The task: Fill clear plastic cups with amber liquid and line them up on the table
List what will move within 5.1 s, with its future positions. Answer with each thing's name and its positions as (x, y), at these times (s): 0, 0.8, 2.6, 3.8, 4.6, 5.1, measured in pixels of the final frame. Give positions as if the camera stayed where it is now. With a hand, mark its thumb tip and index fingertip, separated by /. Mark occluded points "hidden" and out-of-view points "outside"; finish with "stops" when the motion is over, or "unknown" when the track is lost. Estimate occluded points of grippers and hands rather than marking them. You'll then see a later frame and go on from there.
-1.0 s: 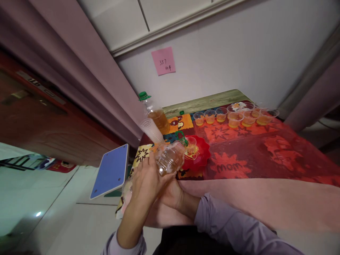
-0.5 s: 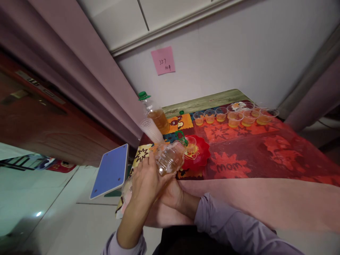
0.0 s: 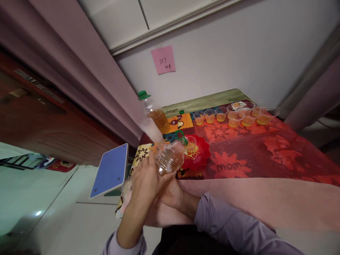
clear plastic jug with green handle, uncapped: (162, 164) (162, 164) (146, 166) stops
clear plastic cup: (190, 145) (190, 145) (186, 151) (223, 119) (221, 121) (221, 122)
left hand: (172, 170)/(156, 151) (172, 170)/(154, 152) (151, 183)/(144, 167) (151, 180)/(140, 167) (151, 182)/(142, 168) (153, 184)/(143, 169)
right hand: (161, 167)/(151, 165) (165, 167)/(151, 166) (171, 158)/(171, 150) (219, 121)/(226, 113) (214, 121)/(221, 112) (157, 159)/(151, 151)

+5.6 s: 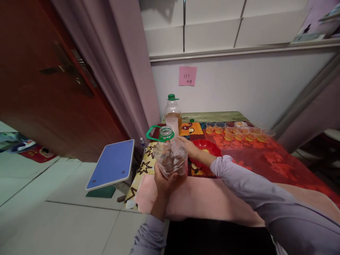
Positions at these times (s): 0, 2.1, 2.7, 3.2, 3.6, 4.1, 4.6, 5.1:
clear plastic jug with green handle, uncapped: (171, 156) (172, 154) (177, 156) (180, 156) (181, 155) stops
left hand: (177, 172)/(162, 160) (177, 161)/(159, 146) (184, 163)/(168, 142) (183, 162)/(171, 143) (183, 162)/(172, 144) (187, 161)/(176, 145) stops
right hand: (175, 144)/(174, 142) (190, 148)/(172, 146) (184, 151)/(173, 150) (184, 151)/(175, 148) (182, 153)/(174, 151) stops

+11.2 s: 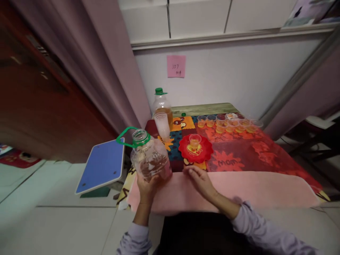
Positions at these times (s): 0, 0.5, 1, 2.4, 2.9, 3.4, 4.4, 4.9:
clear plastic cup: (195, 142) (195, 142) (193, 141) (210, 127) stops
clear plastic cup: hidden hidden hidden hidden (159, 120) (159, 121) (193, 145) (194, 144)
right hand: (188, 170)/(184, 170) (200, 143)/(203, 137) (190, 145)/(195, 136) (207, 129)/(212, 122) (167, 121)/(164, 119) (163, 120)/(159, 122) (198, 147)/(194, 147) (170, 159)/(167, 150)

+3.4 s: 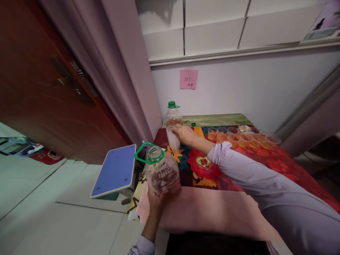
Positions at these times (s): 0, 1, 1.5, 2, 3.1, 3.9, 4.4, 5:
clear plastic jug with green handle, uncapped: (162, 173) (161, 172) (160, 170) (160, 172) (177, 164) stops
clear plastic cup: (172, 132) (204, 158) stops
left hand: (166, 188)/(157, 176) (166, 187)/(154, 173) (167, 186)/(156, 172) (167, 185)/(154, 169) (182, 173)/(168, 152) (182, 174)/(171, 153) stops
right hand: (176, 132)/(172, 133) (209, 160)/(205, 159) (182, 172)/(179, 161) (169, 191)/(172, 161) (175, 184)/(173, 167) (171, 185)/(169, 171) (172, 183)/(169, 172) (172, 182)/(169, 171)

